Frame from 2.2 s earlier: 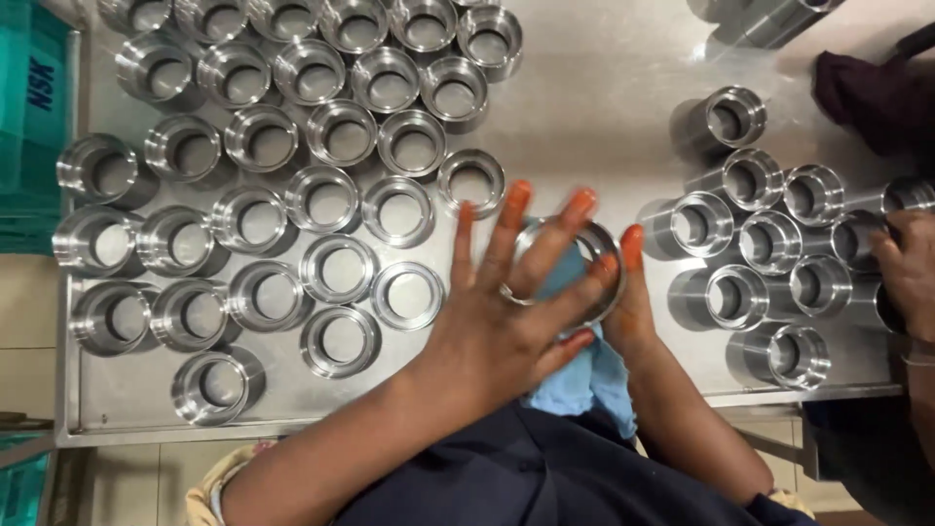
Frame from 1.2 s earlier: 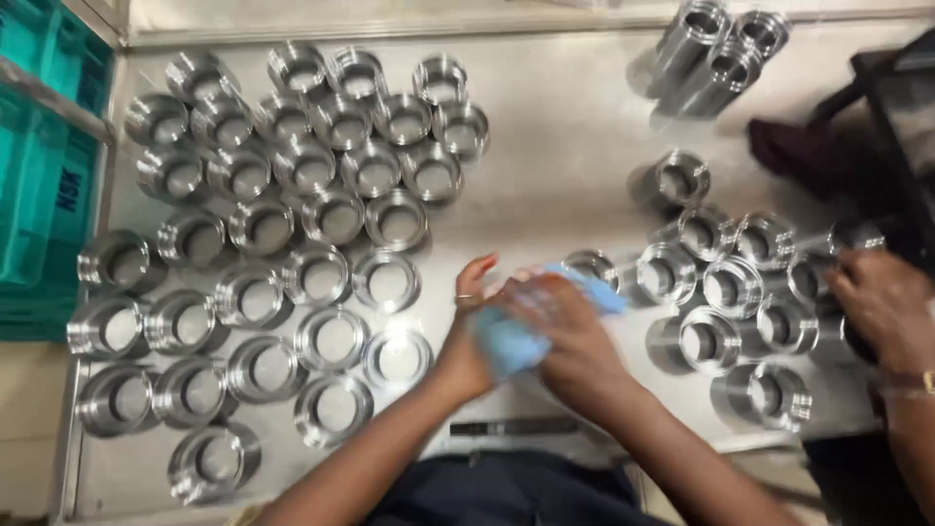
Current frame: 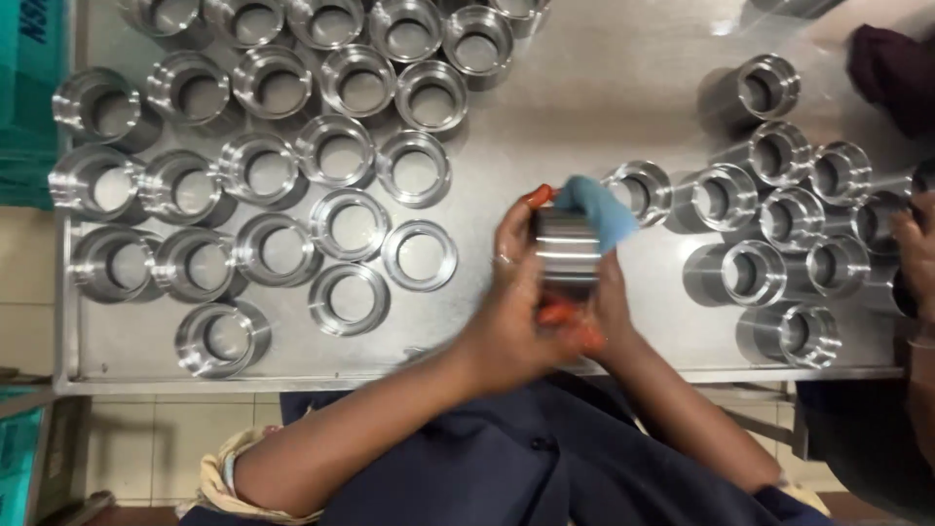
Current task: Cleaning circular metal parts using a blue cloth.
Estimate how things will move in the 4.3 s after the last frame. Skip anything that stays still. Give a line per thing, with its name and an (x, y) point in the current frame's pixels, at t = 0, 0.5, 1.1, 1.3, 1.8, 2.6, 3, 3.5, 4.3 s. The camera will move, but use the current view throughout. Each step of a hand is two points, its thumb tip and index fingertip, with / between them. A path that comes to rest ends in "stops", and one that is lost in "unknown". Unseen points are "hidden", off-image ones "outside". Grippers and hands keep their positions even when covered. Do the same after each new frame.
blue cloth: (596, 212) (582, 232) (650, 249) (556, 252) (535, 294) (507, 285) (585, 289) (571, 358) (582, 224)
shiny steel ring: (567, 251) (543, 247) (614, 244) stops
shiny steel ring: (412, 168) (412, 168) (406, 181) (482, 222) (494, 311) (469, 262) (486, 292) (547, 268) (576, 208)
left hand: (577, 316)/(555, 210) (560, 313)/(558, 281) (442, 214)/(405, 195) (487, 250)/(477, 215) (527, 343)/(529, 304) (429, 270)/(499, 228) (405, 259)/(523, 220) (555, 345)/(573, 291) (556, 263)/(560, 203)
right hand: (540, 298)/(564, 216) (594, 288)/(568, 202) (665, 235)/(661, 190) (541, 235)/(551, 199) (502, 276)/(515, 263) (478, 295)/(507, 286) (511, 349)/(571, 251) (628, 210)/(531, 237) (554, 282)/(580, 204)

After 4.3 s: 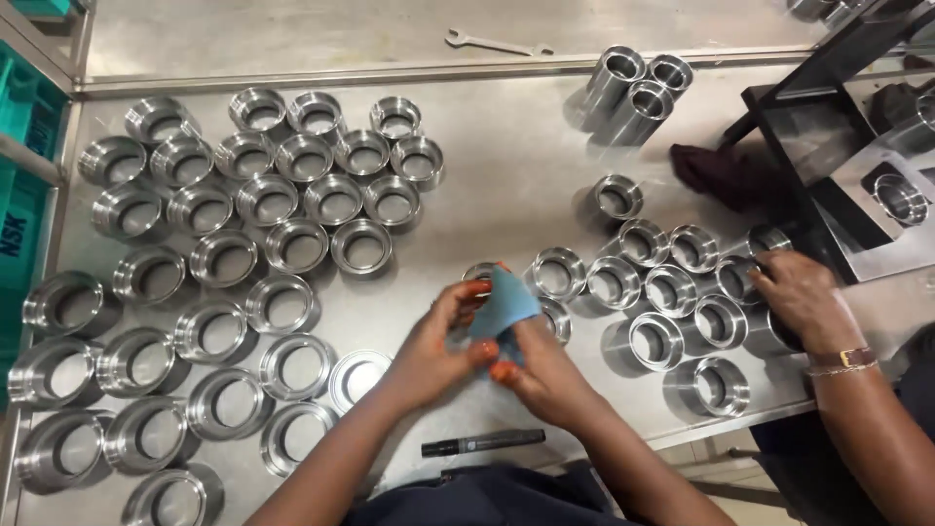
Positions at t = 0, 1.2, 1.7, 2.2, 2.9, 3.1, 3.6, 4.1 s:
blue cloth: (504, 310) (460, 378) (592, 393) (478, 386) (490, 426) (509, 280) (513, 331) (499, 329)
shiny steel ring: (361, 380) hidden (375, 375) (438, 400) (480, 457) (446, 376) (393, 342) (384, 315)
left hand: (489, 346)/(482, 295) (407, 319)/(435, 347) (407, 416)/(366, 391) (488, 453)/(474, 370) (488, 493)/(479, 448) (468, 408)/(479, 335) (341, 337)/(419, 280) (337, 312)/(374, 314)
right hand: (487, 362)/(501, 294) (500, 414)/(481, 378) (621, 405)/(516, 372) (457, 438)/(456, 400) (461, 422)/(457, 396) (454, 350)/(458, 331) (459, 340)/(458, 327) (436, 355)/(443, 346)

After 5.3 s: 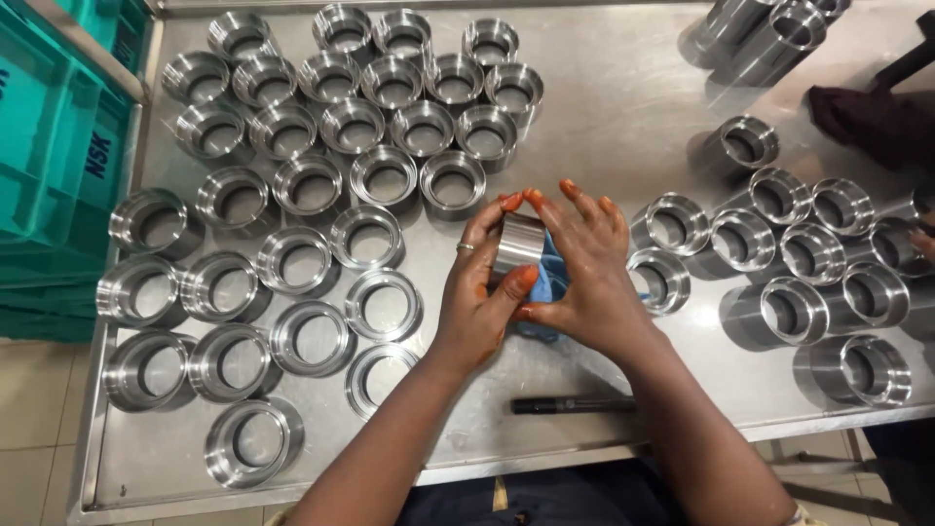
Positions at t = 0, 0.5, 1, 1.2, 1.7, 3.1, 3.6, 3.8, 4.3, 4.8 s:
blue cloth: (549, 285) (549, 285) (549, 285) (549, 285) (549, 285) (575, 313) (570, 320) (558, 321) (570, 320) (563, 317)
shiny steel ring: (519, 251) (507, 245) (502, 248) (501, 242) (533, 216) (820, 17) (814, 7) outside (829, 10) (829, 10)
left hand: (534, 270)/(529, 216) (516, 254)/(516, 206) (542, 277)/(518, 207) (534, 272)/(515, 204) (453, 232)/(506, 208) (547, 294)/(532, 284) (538, 298)/(531, 281) (537, 295)/(531, 279) (541, 298)/(533, 275) (545, 323)/(536, 302)
right hand: (512, 313)/(532, 197) (500, 317)/(526, 197) (504, 300)/(524, 197) (510, 302)/(529, 198) (509, 275)/(513, 234) (807, 44)/(801, 27) (764, 61)/(790, 8) (758, 43)/outside (728, 30)/(734, 21) (744, 24)/outside

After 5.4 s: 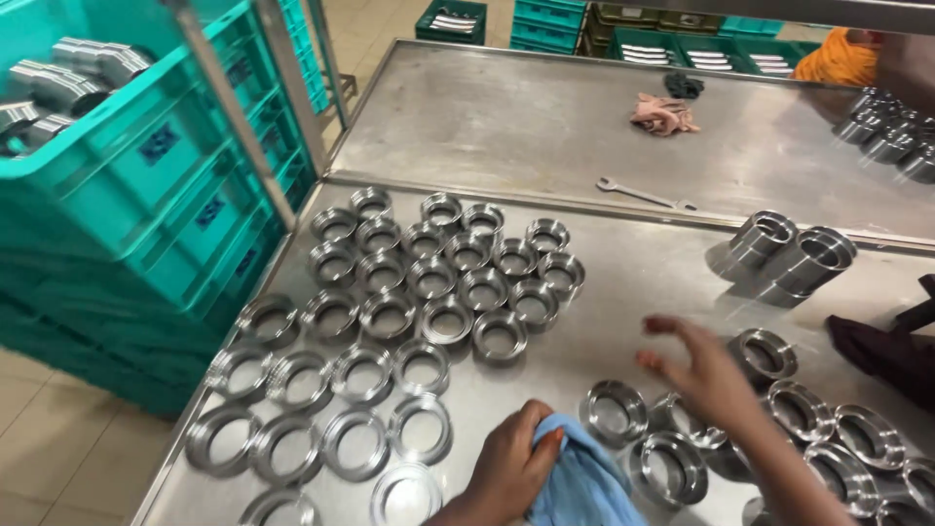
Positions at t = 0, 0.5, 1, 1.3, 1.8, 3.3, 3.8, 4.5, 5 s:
blue cloth: (581, 479) outside (521, 472) (562, 482) (560, 486) (613, 472) (609, 444) (591, 471) (679, 493)
left hand: (559, 433)/(551, 421) outside/(519, 511) (477, 436)/(482, 426) (539, 506)/(535, 461) (424, 448)/(409, 420) (586, 411)/(569, 376) (598, 403)/(612, 365) (535, 492)/(526, 382) (533, 474)/(512, 401)
right hand: (640, 360)/(649, 322) (603, 501)/(595, 479) (538, 507)/(540, 472) (540, 491)/(545, 472) (699, 466)/(691, 453) outside (741, 454)/(751, 441) (712, 511)/(690, 484) outside

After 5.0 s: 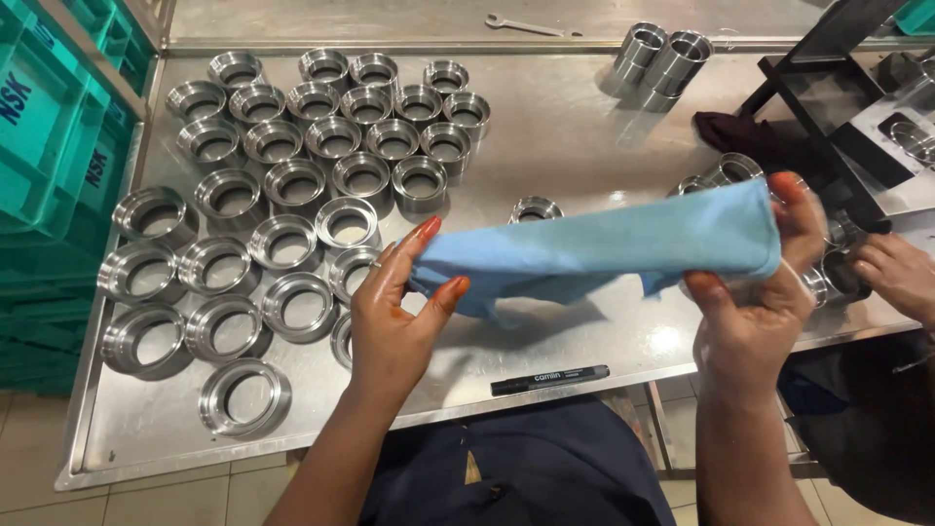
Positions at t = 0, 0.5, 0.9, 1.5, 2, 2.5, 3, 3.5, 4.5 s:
blue cloth: (592, 251) (568, 287) (513, 363) (598, 397) (555, 312) (542, 424) (526, 344) (523, 315) (571, 456)
shiny steel ring: (348, 340) (348, 340) (348, 340) (353, 337) (432, 344) (510, 344) (510, 338) (498, 331) (517, 360)
left hand: (464, 283)/(433, 220) (450, 285)/(443, 282) (526, 312)/(525, 304) (417, 359)/(417, 354) (470, 394)/(439, 363) (520, 402)/(512, 349) (529, 411)/(523, 348) (527, 394)/(511, 327) (553, 413)/(530, 333)
right hand: (696, 273)/(707, 245) (691, 240)/(686, 244) (531, 373)/(522, 288) (587, 430)/(550, 392) (529, 344)/(533, 284) (496, 371)/(496, 349) (488, 344)/(491, 325) (505, 353)/(501, 334) (575, 326)/(501, 369)

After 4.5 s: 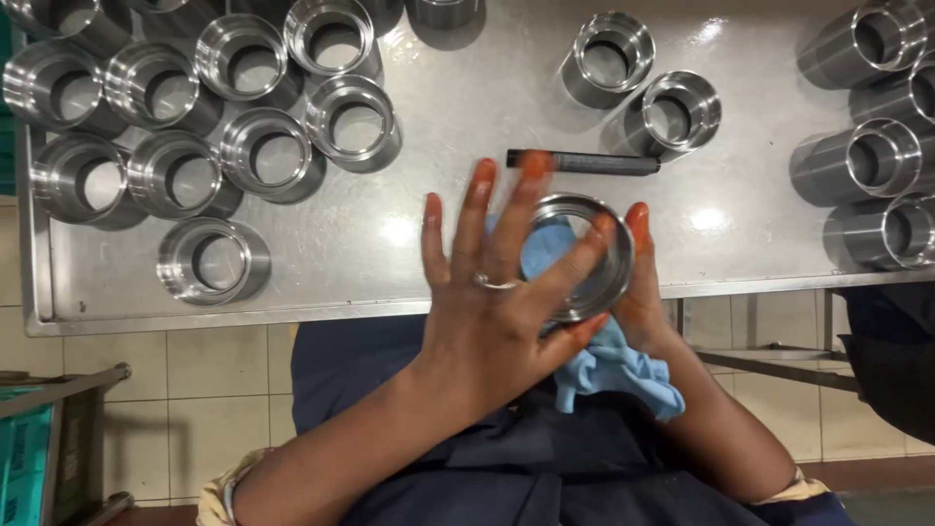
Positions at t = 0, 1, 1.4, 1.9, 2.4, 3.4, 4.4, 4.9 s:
blue cloth: (606, 358) (732, 249) (589, 184) (586, 253) (644, 229) (761, 224) (538, 248) (537, 326)
shiny steel ring: (570, 260) (615, 61) stops
shiny steel ring: (352, 121) (364, 121) (568, 234) (536, 244) (551, 229) (572, 131) stops
shiny steel ring: (272, 153) (272, 153) (272, 153) (272, 153) (272, 153) (272, 153) (509, 272) (468, 252)
left hand: (603, 331)/(599, 231) (422, 138)/(351, 112) (557, 297)/(570, 235) (567, 325)/(563, 215) (514, 260)/(562, 172) (567, 164)/(543, 129) (523, 316)/(518, 271) (365, 234)/(479, 187)
right hand: (658, 208)/(541, 240) (692, 255)/(709, 194) (517, 220)/(547, 175) (570, 255)/(563, 242) (558, 331)/(593, 228) (813, 246)/(693, 131) (480, 244)/(489, 232) (492, 351)/(499, 323)

